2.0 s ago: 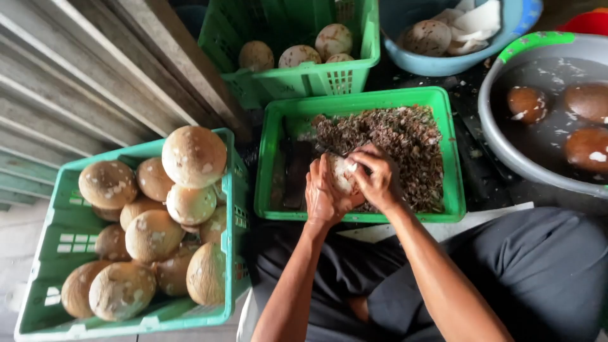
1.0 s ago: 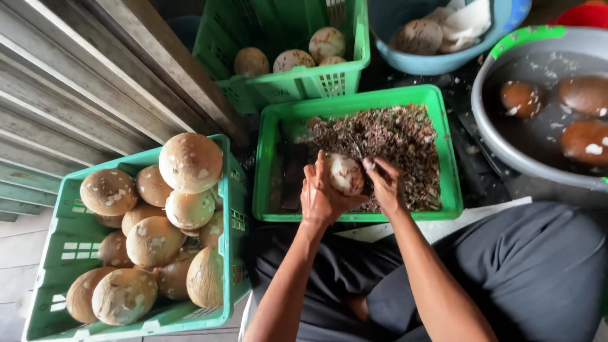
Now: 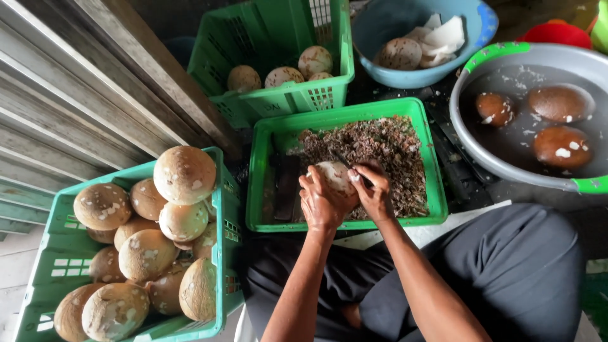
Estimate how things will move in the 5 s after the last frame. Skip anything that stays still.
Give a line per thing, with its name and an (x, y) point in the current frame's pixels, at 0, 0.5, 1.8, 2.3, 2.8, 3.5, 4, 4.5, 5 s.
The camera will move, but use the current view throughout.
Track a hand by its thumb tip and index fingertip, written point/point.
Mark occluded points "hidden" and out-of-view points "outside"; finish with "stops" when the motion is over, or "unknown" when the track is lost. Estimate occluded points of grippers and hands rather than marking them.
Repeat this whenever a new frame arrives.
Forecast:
dark metal peeling knife: (349, 166) (355, 160) (321, 166) (333, 167) (336, 165) (348, 152) (343, 155) (338, 150) (356, 157)
left hand: (354, 189)/(312, 167) (351, 206)/(314, 160) (353, 202)/(322, 162) (353, 202)/(319, 161) (351, 194)/(314, 162) (353, 200)/(323, 154) (360, 200)/(323, 161) (362, 191)/(323, 159) (361, 195)/(321, 162)
right hand: (347, 173)/(349, 170) (356, 169)/(354, 166) (330, 171)/(329, 167) (336, 174)/(338, 169) (334, 171)/(334, 169) (346, 154)/(346, 154) (348, 159)/(348, 156) (341, 155)/(341, 152) (356, 162)/(357, 160)

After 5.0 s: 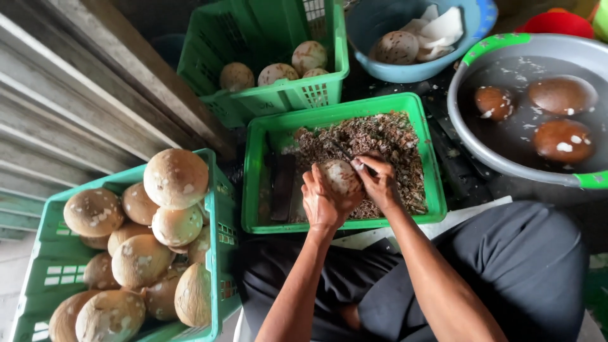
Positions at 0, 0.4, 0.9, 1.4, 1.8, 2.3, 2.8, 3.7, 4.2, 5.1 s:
dark metal peeling knife: (351, 158) (360, 153) (337, 159) (368, 148) (335, 163) (343, 148) (339, 149) (349, 146) (342, 152) (366, 147)
left hand: (357, 197)/(316, 164) (359, 200)/(316, 156) (353, 193)/(318, 159) (352, 195)/(317, 165) (351, 198)/(317, 158) (354, 201)/(322, 154) (354, 202)/(326, 156) (354, 202)/(326, 155) (357, 202)/(324, 155) (342, 200)/(313, 152)
right hand: (352, 164)/(353, 161) (365, 163)/(362, 160) (339, 165)/(339, 162) (374, 156)/(374, 155) (344, 167)/(341, 166) (348, 154)/(345, 151) (340, 161)/(338, 154) (346, 150)/(349, 146) (342, 160)/(347, 154) (372, 163)/(371, 155)

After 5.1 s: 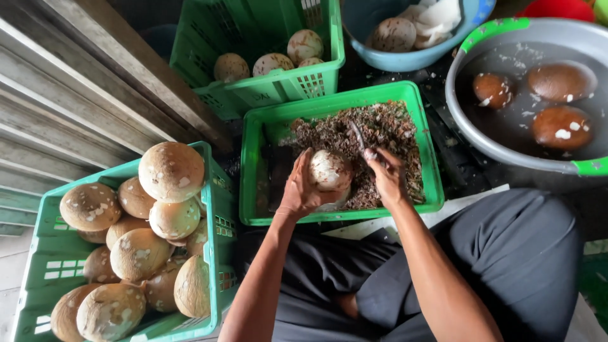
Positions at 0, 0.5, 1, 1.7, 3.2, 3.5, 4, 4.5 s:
dark metal peeling knife: (362, 143) (312, 162) (338, 153) (333, 153) (361, 145) (318, 153) (331, 156) (337, 153)
left hand: (339, 196)/(310, 149) (349, 174)/(320, 149) (349, 193)/(322, 149) (347, 195)/(317, 148) (332, 182)/(312, 155) (341, 185)/(320, 160) (349, 193)/(319, 151) (348, 184)/(319, 145)
right hand: (368, 159)/(368, 151) (318, 166)/(319, 163) (332, 161)/(337, 154) (337, 157)/(339, 155) (368, 155)/(366, 160) (329, 159)/(327, 157) (332, 162)/(334, 158) (336, 157)/(334, 154)

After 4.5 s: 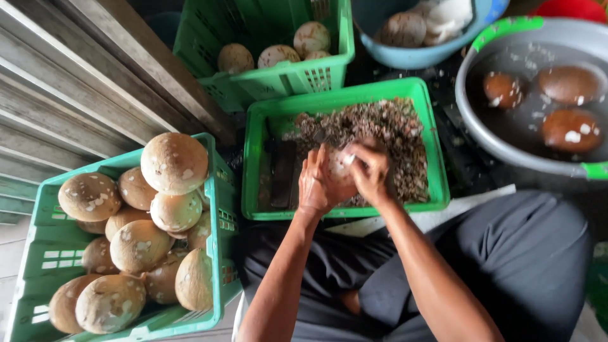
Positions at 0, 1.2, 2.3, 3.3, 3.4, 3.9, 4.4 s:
dark metal peeling knife: (346, 152) (366, 140) (352, 142) (347, 144) (329, 157) (341, 155) (317, 159)
left hand: (356, 184)/(328, 143) (362, 184)/(321, 161) (358, 189)/(323, 147) (335, 173)/(318, 145) (336, 172)/(323, 146) (353, 184)/(319, 153) (361, 179)/(322, 145)
right hand: (345, 156)/(343, 153) (369, 153)/(374, 144) (347, 145)/(350, 140) (347, 150)/(347, 147) (333, 163)/(336, 158) (342, 159)/(343, 154) (325, 161)/(323, 157)

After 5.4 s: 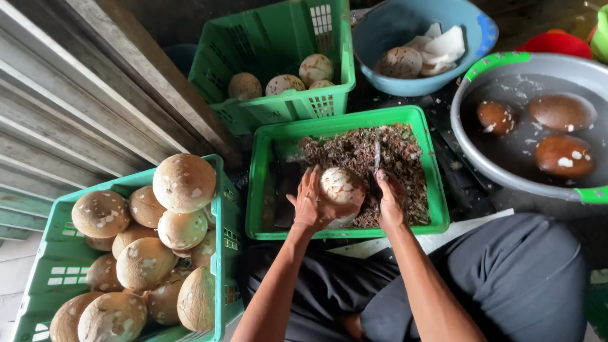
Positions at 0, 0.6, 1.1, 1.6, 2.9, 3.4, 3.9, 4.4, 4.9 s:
partly peeled white coconut: (340, 188) (340, 191) (339, 187) (339, 192) (333, 190) (332, 198) (328, 198) (332, 194) (333, 189)
dark metal peeling knife: (377, 163) (338, 166) (347, 163) (346, 171) (323, 178) (370, 164) (360, 160) (374, 156) (364, 154)
left hand: (352, 212)/(318, 166) (356, 212)/(324, 174) (358, 214)/(320, 169) (359, 219)/(321, 174) (352, 207)/(318, 177) (345, 223)/(318, 177) (341, 225)/(313, 173) (346, 220)/(314, 170) (352, 212)/(310, 177)
right hand: (381, 172)/(380, 171) (337, 170)/(337, 164) (349, 168)/(347, 165) (349, 174)/(348, 172) (337, 187)/(334, 183) (375, 170)/(374, 171) (366, 166)/(369, 164) (377, 168)/(375, 163) (370, 167)/(368, 162)

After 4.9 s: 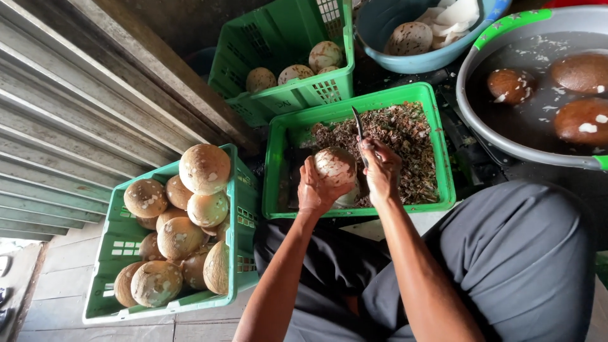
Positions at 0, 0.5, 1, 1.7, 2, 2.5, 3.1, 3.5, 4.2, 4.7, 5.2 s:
dark metal peeling knife: (360, 132) (324, 153) (336, 142) (335, 138) (334, 142) (338, 139) (338, 136) (362, 136) (347, 140) (334, 145) (341, 144)
left hand: (352, 189)/(314, 157) (345, 182)/(318, 153) (351, 183)/(316, 145) (352, 182)/(317, 145) (350, 184)/(317, 142) (351, 180)/(318, 141) (353, 181)/(317, 146) (355, 188)/(317, 138) (351, 184)/(318, 145) (351, 188)/(316, 150) (355, 179)/(315, 149)
right hand: (366, 144)/(364, 140) (333, 158)/(331, 156) (338, 147)/(335, 143) (336, 142)/(334, 139) (334, 152)/(337, 146) (342, 145)/(342, 143) (335, 142)/(337, 138) (365, 144)/(371, 138) (344, 143)/(347, 140) (334, 148)/(333, 145) (341, 148)/(341, 146)

